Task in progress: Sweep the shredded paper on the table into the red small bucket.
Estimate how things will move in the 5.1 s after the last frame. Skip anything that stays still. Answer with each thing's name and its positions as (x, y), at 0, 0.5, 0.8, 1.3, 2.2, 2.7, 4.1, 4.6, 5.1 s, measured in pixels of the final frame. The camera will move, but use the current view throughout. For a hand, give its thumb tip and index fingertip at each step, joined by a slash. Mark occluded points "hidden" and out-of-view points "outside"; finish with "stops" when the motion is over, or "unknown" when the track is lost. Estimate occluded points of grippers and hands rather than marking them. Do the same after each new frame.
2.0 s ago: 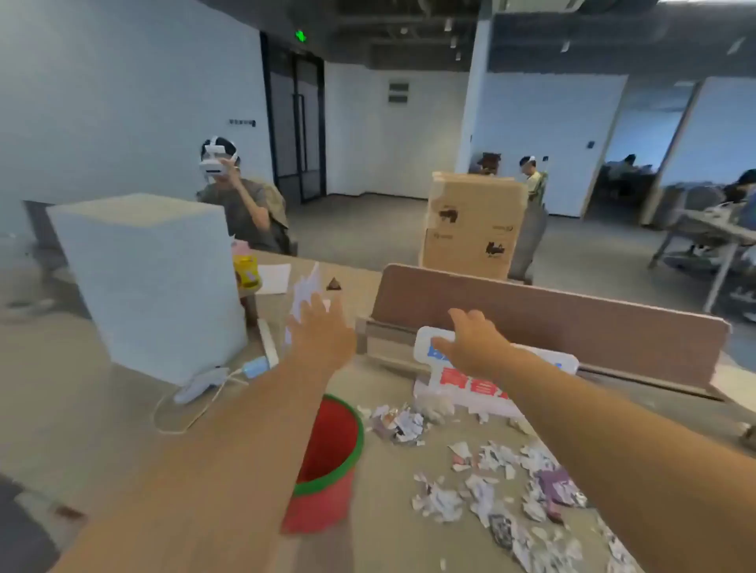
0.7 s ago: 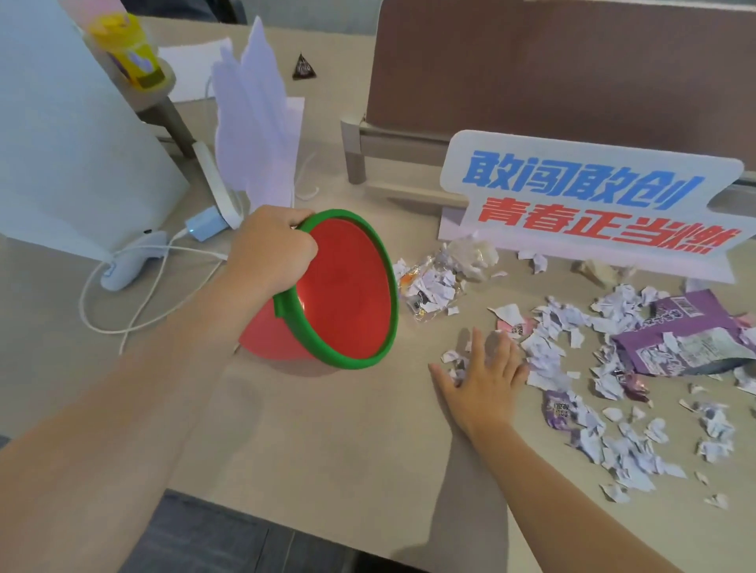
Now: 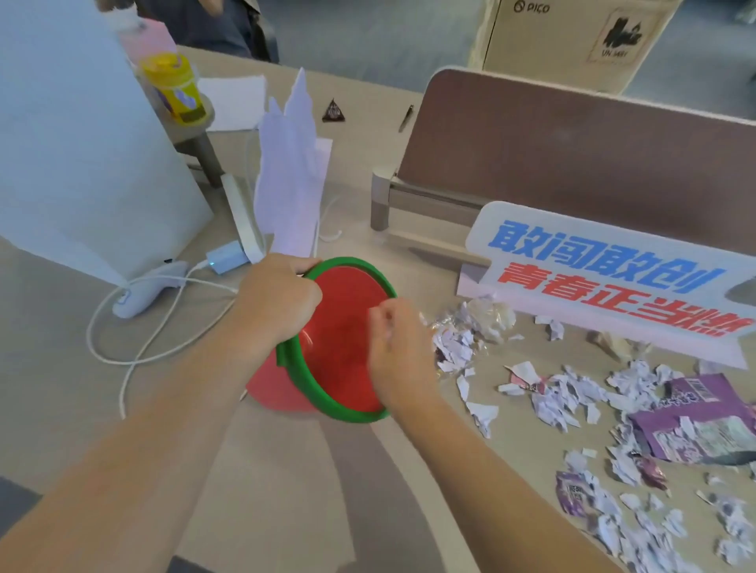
small red bucket with green rim: (327, 343) (274, 344) (280, 335) (333, 339) (338, 342) (307, 367) (316, 384) (358, 398) (378, 361)
crumpled clear plastic wrapper: (452, 343) (452, 343) (452, 343) (465, 373) (457, 329) hidden (326, 401) (372, 425) (374, 393)
crumpled whitish plastic wad: (488, 318) (488, 318) (488, 318) (488, 318) (480, 290) hidden hidden hidden hidden
left hand: (302, 297)/(339, 280) (249, 302)/(290, 272) (246, 301)/(285, 281) (299, 304)/(332, 300) (307, 301)/(338, 295) (282, 325)/(314, 315) (301, 331)/(338, 320) (357, 336)/(375, 330) (358, 311)/(367, 312)
right hand: (372, 309)/(369, 321) (393, 320)/(395, 304) (382, 341)/(387, 314) (422, 363)/(453, 321) (462, 284)/(468, 300) (279, 361)/(285, 337) (334, 340)/(337, 355) (449, 428)/(471, 390) (445, 351)/(468, 325)

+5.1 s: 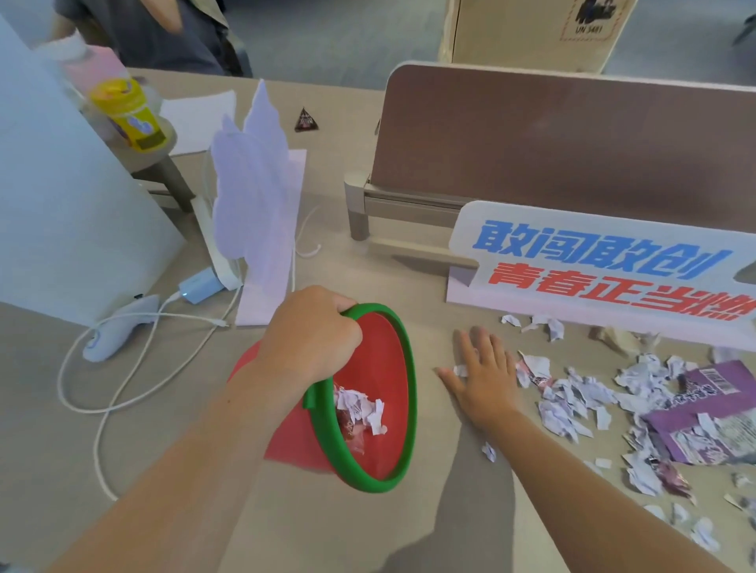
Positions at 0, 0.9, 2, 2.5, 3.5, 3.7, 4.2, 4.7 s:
small red bucket with green rim: (348, 402) (367, 464) (437, 500) (470, 450) (447, 386) (446, 386) (488, 353) (481, 379)
crumpled clear plastic wrapper: (352, 432) (364, 501) hidden hidden hidden hidden (495, 386) hidden
crumpled beige scrap: (620, 340) (620, 340) (620, 340) (620, 340) (595, 333) (588, 335) (615, 289) hidden
left hand: (331, 339)/(340, 339) (338, 402)/(366, 390) (449, 422)/(463, 416) (461, 368)/(465, 380) (438, 330)/(451, 332) (435, 332)/(442, 327) (427, 363)/(442, 358) (428, 352)/(453, 334)
right hand: (438, 365)/(461, 333) (485, 465)/(503, 472) (508, 455)/(499, 485) (519, 407)/(526, 410) (516, 311)/(546, 313) (535, 317)/(550, 318) (609, 271)/(605, 281) (498, 350)/(489, 339)

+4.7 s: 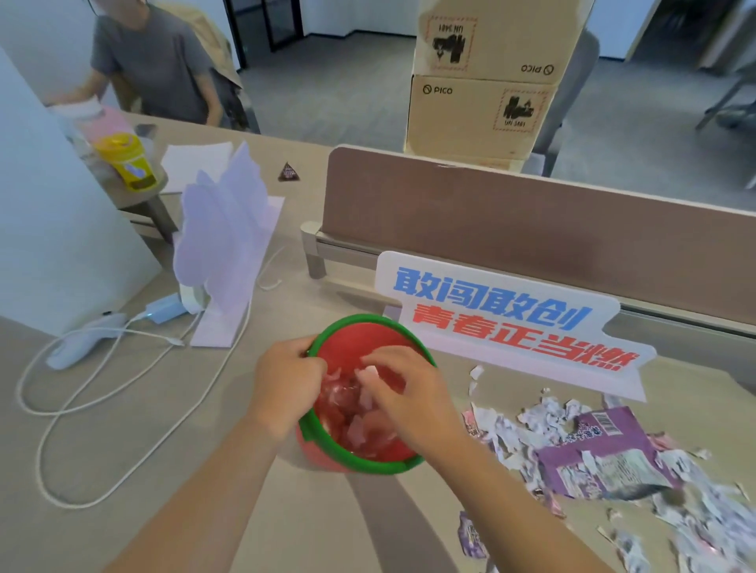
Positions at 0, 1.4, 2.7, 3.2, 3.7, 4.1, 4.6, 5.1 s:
small red bucket with green rim: (360, 398) (356, 429) (342, 414) (343, 412) (338, 428) (363, 476) (370, 470) (367, 463)
small purple wrapper: (472, 535) (472, 535) (472, 535) (472, 535) (472, 535) (472, 535) (473, 473) (461, 472)
left hand: (318, 372)/(342, 359) (353, 380)/(365, 378) (315, 371)/(334, 364) (310, 371)/(329, 361) (318, 385)/(341, 376) (345, 423)/(359, 415) (351, 417)/(360, 413) (349, 417)/(355, 409)
right hand: (361, 371)/(359, 362) (427, 434)/(450, 405) (469, 394)/(470, 394) (428, 407)/(424, 414) (458, 422)/(452, 420) (426, 551)/(474, 489) (465, 474)/(473, 479) (469, 415)/(469, 456)

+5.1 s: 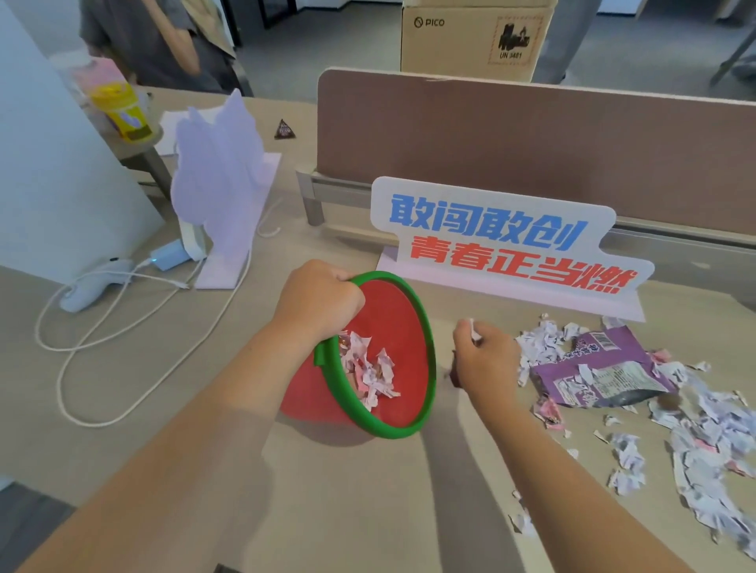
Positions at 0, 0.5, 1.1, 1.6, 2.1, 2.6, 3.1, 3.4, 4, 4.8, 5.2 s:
small red bucket with green rim: (364, 358) (353, 369) (410, 456) (445, 479) (466, 514) (459, 504) (447, 499) (448, 501) (452, 524) (383, 447) (311, 378)
small purple wrapper: (457, 372) (373, 390) (427, 446) (483, 503) (476, 518) (471, 512) (463, 504) (460, 505) hidden hidden hidden
left hand: (345, 314)/(352, 311) (348, 319)/(355, 321) (429, 384)/(435, 392) (457, 396)/(457, 407) (446, 449)/(442, 437) (427, 447)/(429, 431) (409, 442)/(424, 422) (412, 445)/(420, 429) (441, 449)/(449, 432) (362, 381)/(375, 379) (304, 322)/(313, 319)
right hand: (465, 319)/(465, 356) (374, 321)/(375, 351) (446, 399)/(452, 427) (498, 449)/(484, 436) (615, 443)/(614, 423) (526, 486)/(536, 431) (519, 468)/(511, 458) (543, 391)/(526, 401) (482, 471)/(458, 472) (519, 468)/(536, 446) (454, 373)/(475, 359)

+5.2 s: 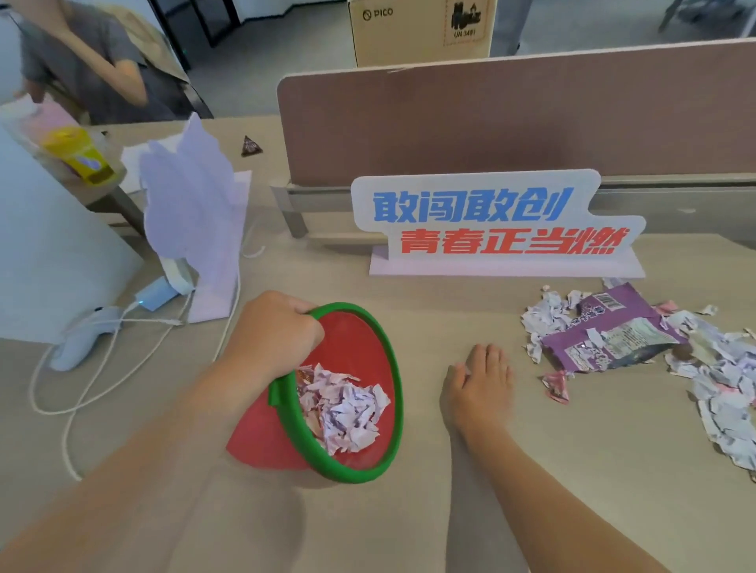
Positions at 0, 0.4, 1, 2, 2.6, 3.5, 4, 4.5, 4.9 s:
small red bucket with green rim: (324, 396) (332, 385) (332, 381) (322, 380) (328, 381) (331, 382) (331, 383) (380, 386) (464, 385)
left hand: (307, 341)/(314, 335) (313, 334)/(328, 321) (317, 330)/(336, 319) (308, 331)/(328, 315) (311, 331)/(332, 318) (317, 332)/(330, 309) (318, 331)/(331, 315) (374, 330)/(375, 332) (457, 318)/(455, 320)
right hand: (465, 362)/(483, 344) (493, 385)/(497, 367) (453, 383)/(456, 371) (376, 359)/(372, 351) (471, 399)/(482, 411) (450, 371)/(447, 375) (434, 342)/(425, 346) (397, 385)/(392, 377) (506, 352)/(500, 355)

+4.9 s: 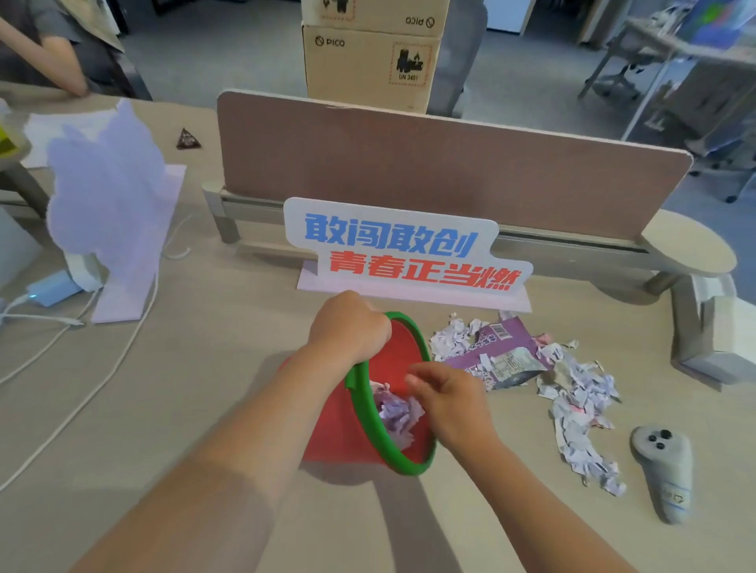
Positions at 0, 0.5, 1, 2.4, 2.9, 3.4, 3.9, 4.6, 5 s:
small red bucket with green rim: (369, 399) (393, 358) (394, 359) (364, 394) (394, 383) (408, 391) (392, 411) (412, 409) (411, 400)
large purple snack bag: (499, 354) (499, 354) (509, 347) (424, 365) (392, 386) (407, 391) (394, 408) (403, 416) (414, 398)
crumpled pink wrapper: (451, 401) (451, 401) (451, 401) hidden hidden hidden hidden (396, 396) (463, 406)
left hand: (369, 339)/(367, 341) (370, 308)/(376, 305) (368, 310)/(364, 315) (342, 347)/(361, 335) (371, 345)/(381, 340) (383, 343)/(387, 341) (362, 366)/(383, 354) (385, 366)/(396, 365) (386, 353)/(388, 355)
right hand: (409, 372)/(404, 373) (425, 332)/(446, 305) (428, 356)/(424, 346) (333, 402)/(319, 397) (410, 392)/(403, 351) (453, 340)/(436, 338) (428, 417)/(431, 396) (391, 402)/(385, 392) (500, 333)/(496, 331)

